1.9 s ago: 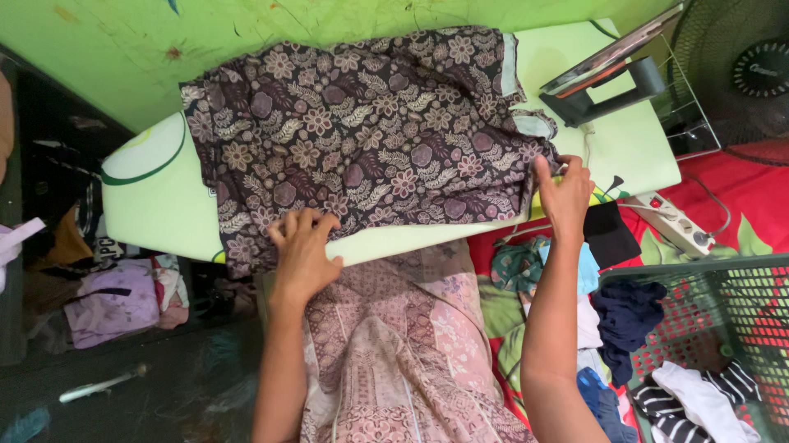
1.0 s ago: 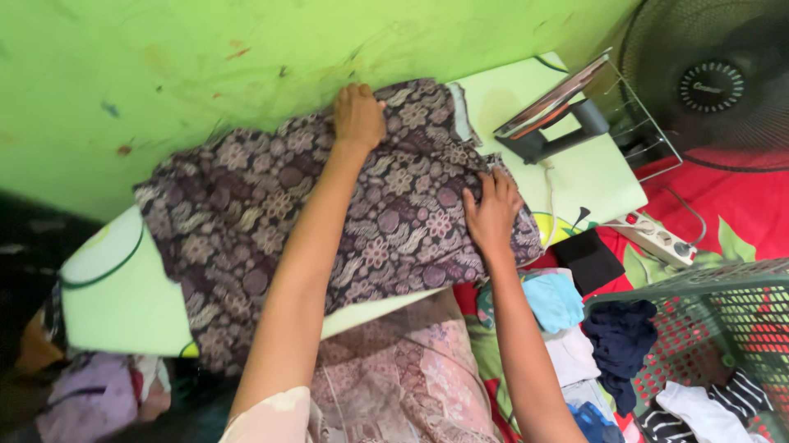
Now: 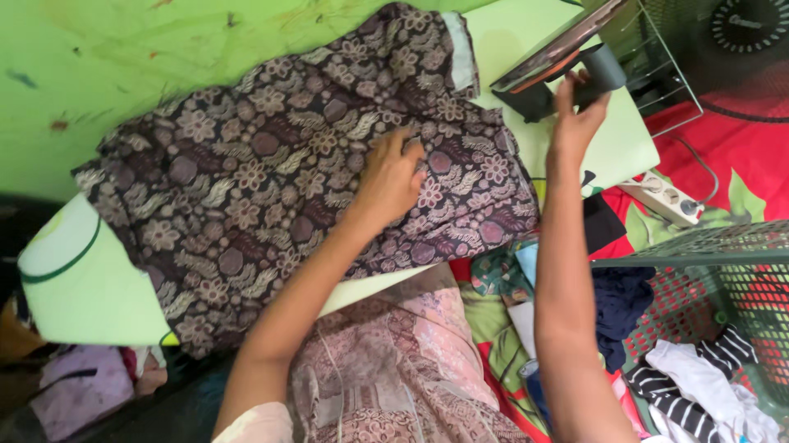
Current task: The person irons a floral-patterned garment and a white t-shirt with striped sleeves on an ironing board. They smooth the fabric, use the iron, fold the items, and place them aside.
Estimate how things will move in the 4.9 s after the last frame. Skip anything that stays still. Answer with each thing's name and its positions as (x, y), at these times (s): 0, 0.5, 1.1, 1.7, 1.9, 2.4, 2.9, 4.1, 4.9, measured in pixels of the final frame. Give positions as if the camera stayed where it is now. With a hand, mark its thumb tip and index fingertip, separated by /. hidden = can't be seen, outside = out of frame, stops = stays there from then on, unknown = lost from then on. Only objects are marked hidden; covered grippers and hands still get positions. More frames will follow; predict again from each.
dark floral batik shirt: (308, 172) (293, 168) (288, 168) (288, 168) (288, 168) (277, 178) (284, 175) (287, 185) (304, 180)
green and grey clothes iron: (561, 71) (418, 204) (461, 179) (483, 164) (452, 182) (338, 197) (296, 237) (343, 133) (429, 180)
left hand: (420, 174)/(418, 153) (325, 196)/(320, 174) (337, 204)/(310, 173) (339, 204)/(310, 173) (338, 203)/(310, 173) (240, 226)/(207, 207) (154, 252)/(138, 266) (150, 258)/(138, 270) (364, 200)/(332, 169)
right hand: (566, 76)/(596, 64) (411, 198)/(440, 169) (451, 165)/(487, 152) (475, 136)/(514, 124) (445, 166)/(471, 148) (331, 194)/(346, 170) (291, 239)/(304, 205) (332, 113)/(358, 89) (426, 164)/(452, 145)

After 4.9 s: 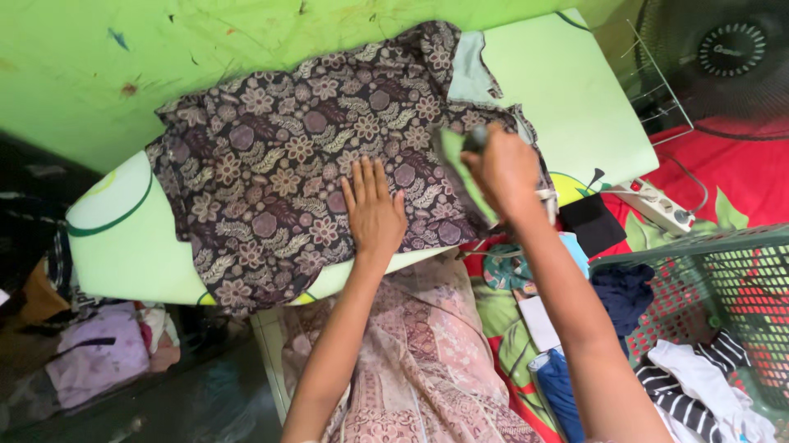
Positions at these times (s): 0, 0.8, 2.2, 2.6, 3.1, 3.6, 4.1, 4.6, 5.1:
dark floral batik shirt: (339, 162) (339, 162) (339, 162) (339, 162) (339, 162) (339, 162) (339, 162) (360, 160) (354, 160)
green and grey clothes iron: (471, 172) (460, 133) (291, 136) (471, 92) (516, 130) (568, 150) (623, 117) (613, 115) (613, 115)
left hand: (402, 190)/(375, 158) (405, 193)/(374, 162) (250, 181)/(213, 158) (362, 166)/(329, 142) (432, 165)/(404, 132) (452, 182)/(436, 147) (448, 255)/(443, 205) (342, 261)/(357, 218) (235, 295)/(245, 274)
right hand: (464, 159)/(490, 142) (448, 121)/(475, 103) (280, 128)/(297, 102) (459, 73)/(490, 61) (504, 115)/(533, 103) (551, 132)/(585, 122) (665, 116)/(646, 119) (455, 252)/(450, 210) (532, 197)/(504, 182)

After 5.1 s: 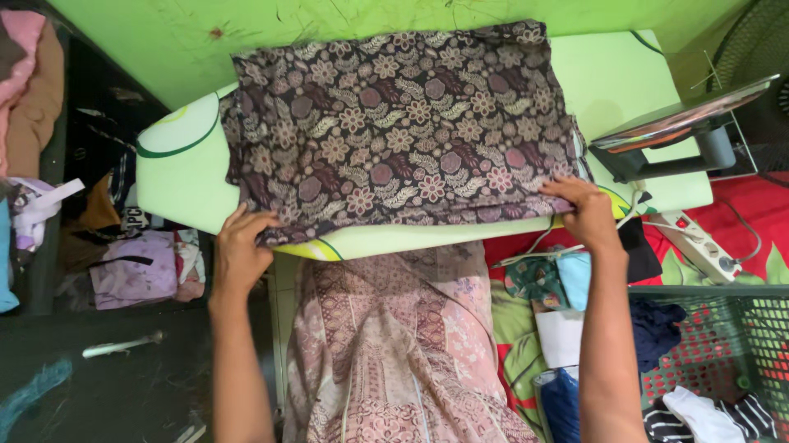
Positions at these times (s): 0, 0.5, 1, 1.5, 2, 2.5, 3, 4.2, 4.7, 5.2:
dark floral batik shirt: (401, 133) (392, 130) (397, 139) (394, 154) (402, 169) (398, 177) (402, 188) (380, 195) stops
green and grey clothes iron: (672, 135) (672, 135) (672, 135) (672, 135) (672, 135) (672, 135) (672, 135) (540, 154) (574, 160) (532, 163)
left hand: (259, 240)/(272, 222) (242, 164)/(210, 144) (250, 200)/(254, 180) (239, 209)/(231, 175) (314, 126)/(318, 102) (285, 138)/(301, 124) (295, 212)/(283, 171) (456, 188)/(440, 151) stops
right hand: (570, 209)/(545, 187) (560, 147)/(578, 118) (553, 210)/(576, 193) (571, 185)/(555, 161) (404, 109)/(380, 88) (566, 106)/(565, 105) (604, 223)/(595, 193) (533, 131)/(567, 128) (575, 133)/(610, 133) (526, 138)/(554, 134)

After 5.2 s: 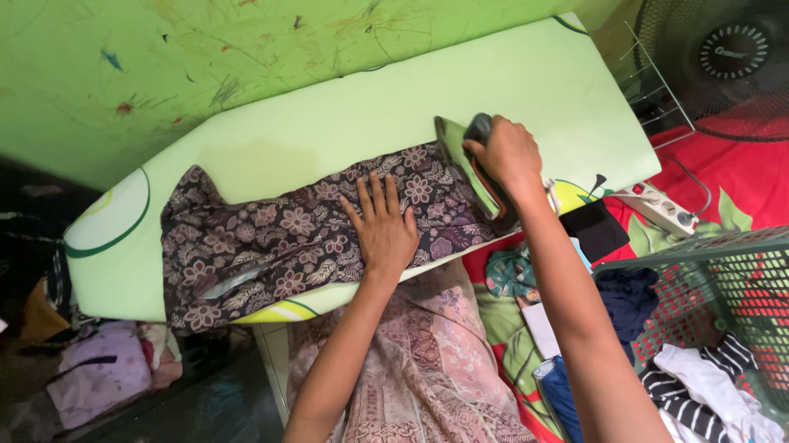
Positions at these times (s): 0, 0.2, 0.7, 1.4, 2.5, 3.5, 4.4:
dark floral batik shirt: (335, 236) (335, 236) (335, 236) (339, 228) (345, 227) (352, 230) (306, 239)
green and grey clothes iron: (476, 170) (441, 187) (348, 202) (247, 227) (512, 162) (595, 132) (595, 132)
left hand: (410, 207)/(385, 175) (376, 200)/(345, 175) (225, 226)/(195, 205) (154, 253)/(136, 227) (488, 226)/(456, 173) (504, 193)/(503, 164) (344, 223)/(329, 192)
right hand: (465, 145)/(491, 135) (433, 166)/(459, 153) (342, 187)/(363, 171) (237, 231)/(247, 203) (507, 141)/(539, 129) (551, 186)/(542, 176) (380, 216)/(357, 193)

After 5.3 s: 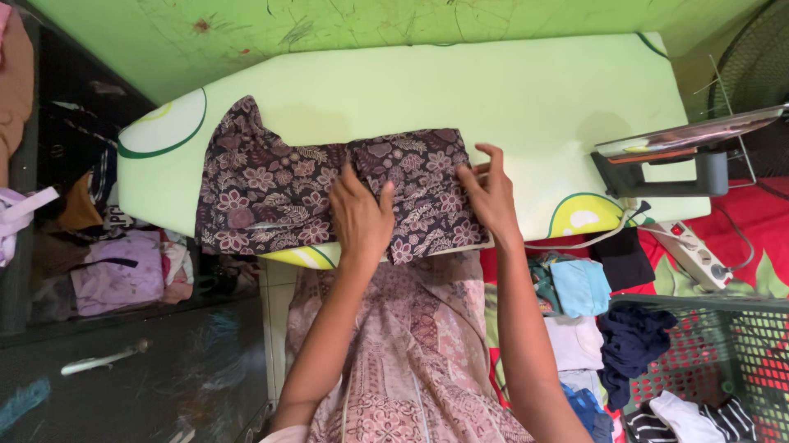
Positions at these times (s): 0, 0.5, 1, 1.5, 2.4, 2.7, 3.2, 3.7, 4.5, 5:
dark floral batik shirt: (335, 197) (331, 191) (462, 188) (435, 178) (452, 189) (506, 150) (464, 170) (470, 168) (461, 166) (461, 166)
green and grey clothes iron: (672, 158) (672, 158) (672, 158) (672, 158) (672, 158) (672, 158) (672, 158) (632, 175) (528, 221) (527, 203)
left hand: (391, 180)/(344, 161) (365, 168)/(359, 133) (504, 187)/(488, 155) (367, 143)/(390, 145) (408, 178)/(407, 178) (426, 114)/(464, 118) (415, 182)/(407, 173) (473, 195)/(471, 164) (452, 191)/(450, 164) (455, 191)/(458, 168)
right hand: (462, 169)/(479, 147) (451, 175)/(475, 149) (574, 165)/(573, 121) (432, 160)/(441, 128) (488, 196)/(502, 154) (513, 239)/(468, 227) (640, 216)/(687, 217) (656, 168)/(648, 166) (533, 197)/(532, 203) (537, 183)/(540, 181)

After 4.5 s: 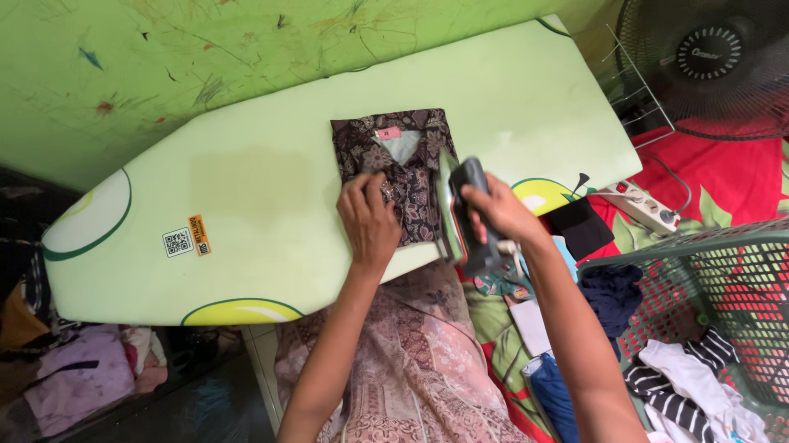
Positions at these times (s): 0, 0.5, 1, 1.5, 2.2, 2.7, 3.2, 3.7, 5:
dark floral batik shirt: (397, 176) (397, 176) (397, 176) (397, 176) (397, 176) (397, 176) (397, 176) (397, 176) outside
green and grey clothes iron: (466, 212) (459, 195) (451, 200) (435, 208) (363, 217) (458, 211) (492, 106) (550, 109) (572, 176)
left hand: (390, 202)/(380, 178) (393, 201)/(388, 179) (381, 199)/(383, 177) (368, 218)/(355, 222) (316, 194)/(317, 192) (410, 182)/(396, 147) (402, 181)/(387, 152) (375, 188)/(340, 190) (679, 424)/(696, 395)
right hand: (464, 188)/(465, 194) (461, 175)/(465, 172) (451, 181)/(457, 181) (449, 209)/(445, 193) (349, 206)/(358, 199) (454, 188)/(463, 186) (489, 104)/(502, 95) (549, 134)/(568, 125) outside

